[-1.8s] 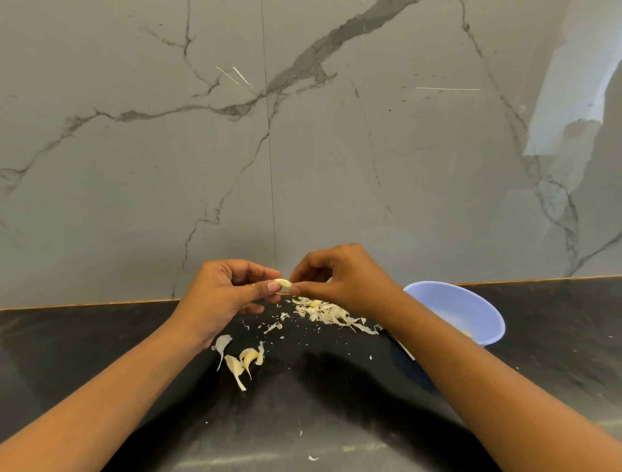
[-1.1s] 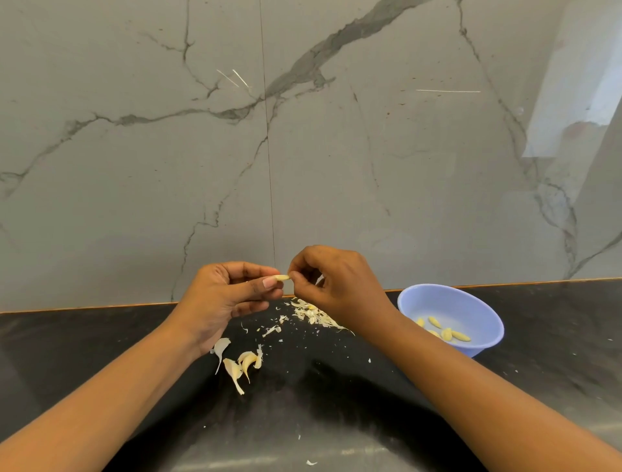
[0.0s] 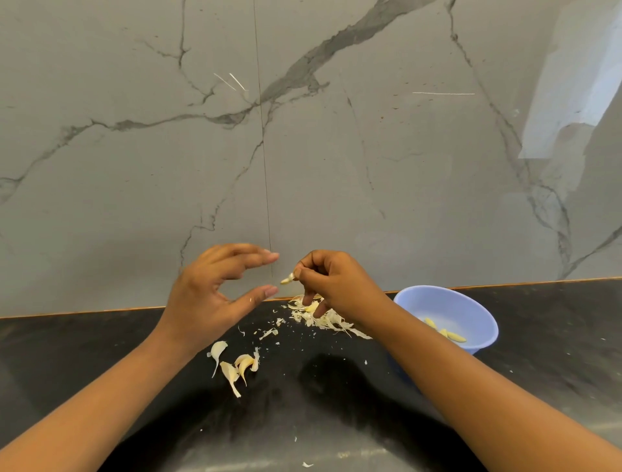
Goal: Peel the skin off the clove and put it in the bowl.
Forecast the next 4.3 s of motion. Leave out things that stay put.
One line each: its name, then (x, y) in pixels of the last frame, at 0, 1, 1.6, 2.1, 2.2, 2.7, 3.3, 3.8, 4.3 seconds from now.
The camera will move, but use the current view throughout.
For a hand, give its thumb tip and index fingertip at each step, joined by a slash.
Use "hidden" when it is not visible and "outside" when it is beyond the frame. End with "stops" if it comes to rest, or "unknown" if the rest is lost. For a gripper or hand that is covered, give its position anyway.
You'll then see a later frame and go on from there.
garlic clove: (288, 279) (266, 274) (278, 281) (278, 283) (280, 285) (274, 282) (262, 270) (260, 270) (280, 285)
left hand: (274, 287)/(276, 254) (258, 275)/(263, 268) (271, 281)/(275, 278) (275, 287)/(281, 281) (277, 289)/(281, 284) (271, 283)/(276, 281) (255, 269)/(263, 265) (253, 269)/(259, 266) (275, 289)/(279, 281)
right hand: (293, 268)/(292, 277) (322, 295)/(332, 300) (288, 279)/(278, 265) (283, 286)/(282, 274) (284, 284)/(284, 275) (288, 285)/(290, 287) (322, 274)/(322, 269) (306, 294)/(307, 295) (288, 286)/(280, 274)

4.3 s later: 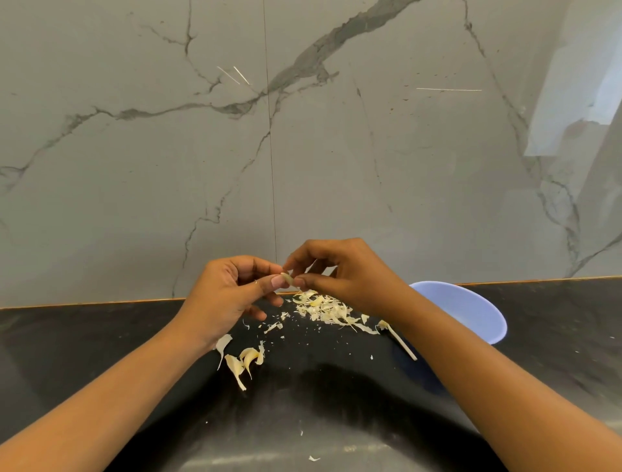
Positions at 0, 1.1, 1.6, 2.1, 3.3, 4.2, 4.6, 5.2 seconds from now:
garlic clove: (287, 278) (300, 311) (279, 275) (285, 275) (281, 279) (284, 306) (279, 277) (283, 279)
left hand: (282, 282)/(285, 274) (303, 306)/(303, 306) (275, 270)/(280, 272) (280, 271)/(284, 266) (275, 282)/(280, 282) (284, 312)/(287, 305) (277, 286)/(277, 271) (281, 285)/(286, 269)
right hand: (294, 279)/(286, 267) (304, 302)/(301, 297) (299, 295)/(302, 292) (286, 282)/(289, 285) (291, 280)/(289, 286) (328, 285)/(325, 286) (296, 281)/(300, 265) (293, 280)/(292, 278)

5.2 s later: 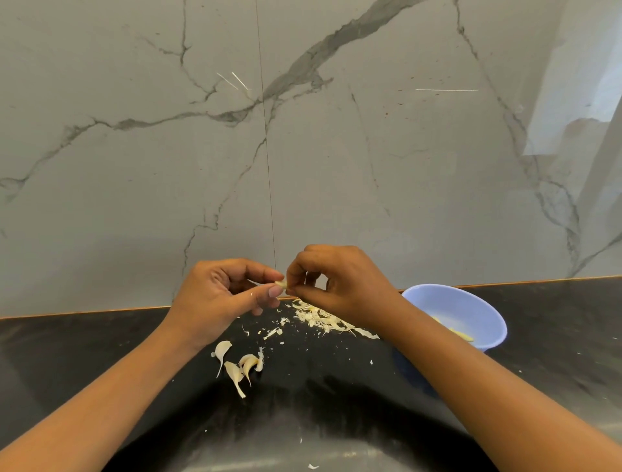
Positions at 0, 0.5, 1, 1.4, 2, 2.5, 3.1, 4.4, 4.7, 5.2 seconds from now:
garlic clove: (281, 285) (278, 271) (282, 280) (284, 276) (286, 281) (282, 279) (284, 283) (280, 281) (284, 284) (287, 286)
left hand: (278, 292)/(284, 275) (274, 284)/(275, 268) (282, 290)/(281, 278) (281, 288)/(279, 277) (285, 287)/(284, 279) (275, 280)/(279, 277) (277, 282)/(282, 282) (275, 283)/(286, 293) (279, 280)/(288, 291) (285, 284)/(286, 285)
right hand: (291, 286)/(290, 284) (286, 269)/(288, 273) (287, 276)/(289, 282) (314, 259)/(307, 262) (293, 275)/(290, 277) (287, 287)/(285, 266) (292, 300)/(298, 291) (295, 291)/(288, 271) (288, 284)/(286, 278) (290, 284)/(287, 278)

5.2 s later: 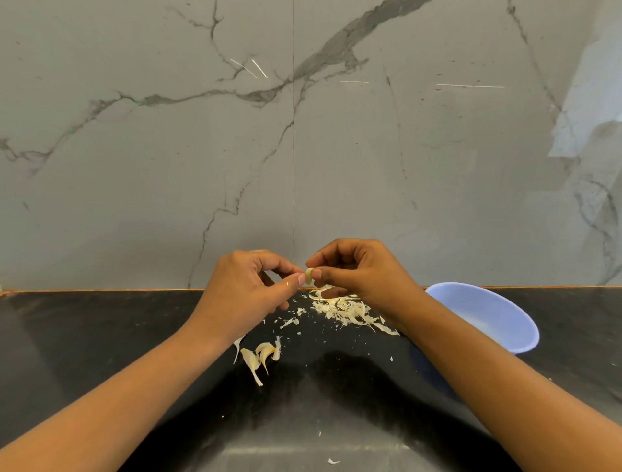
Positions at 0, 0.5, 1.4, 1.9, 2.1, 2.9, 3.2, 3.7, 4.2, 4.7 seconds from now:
left hand: (307, 274)/(308, 274) (303, 277)/(305, 278) (298, 274)/(301, 275) (298, 278)/(300, 281) (299, 277)/(301, 280) (301, 278)/(303, 279) (310, 286)/(310, 279) (308, 283)/(307, 279) (289, 271)/(293, 276) (301, 271)/(301, 267)

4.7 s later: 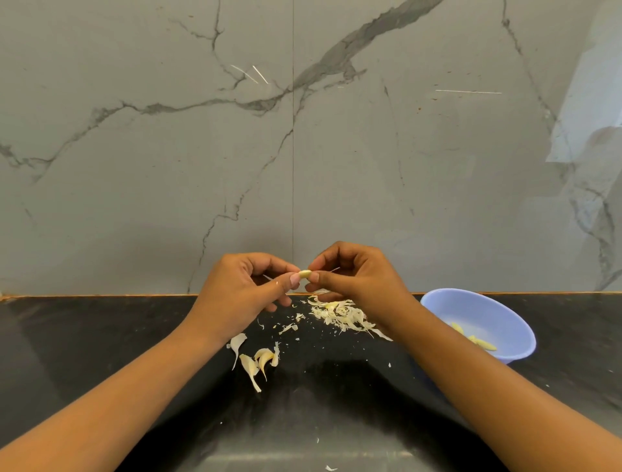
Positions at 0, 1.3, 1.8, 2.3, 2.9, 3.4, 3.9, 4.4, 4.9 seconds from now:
right hand: (309, 276)/(312, 270) (307, 291)/(312, 274) (307, 291)/(307, 271) (312, 288)/(319, 275) (309, 277)/(308, 278) (315, 273)/(314, 280) (324, 274)/(325, 272) (336, 252)/(320, 276) (304, 292)/(304, 297)

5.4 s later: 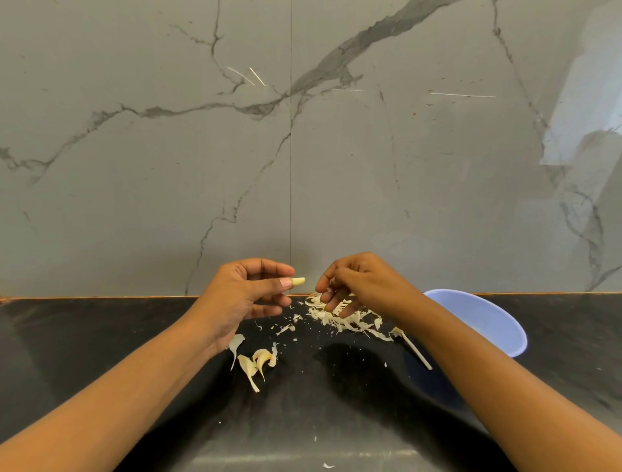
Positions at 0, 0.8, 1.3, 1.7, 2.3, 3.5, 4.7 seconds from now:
garlic clove: (297, 281) (303, 287) (392, 267) (460, 332) hidden hidden hidden
thin papery garlic sliver: (273, 355) (273, 355) (273, 355) (273, 355) (273, 355) (299, 306) (295, 297)
left hand: (292, 283)/(295, 274) (294, 289)/(297, 280) (297, 290)/(312, 284) (282, 289)/(296, 282) (249, 294)/(256, 289) (296, 298)/(297, 300) (292, 296)/(293, 293)
right hand: (333, 273)/(317, 290) (312, 280)/(315, 272) (391, 261)/(381, 256) (418, 262)/(398, 263) (274, 353)/(266, 341) (302, 311)/(303, 301) (326, 257)/(318, 266)

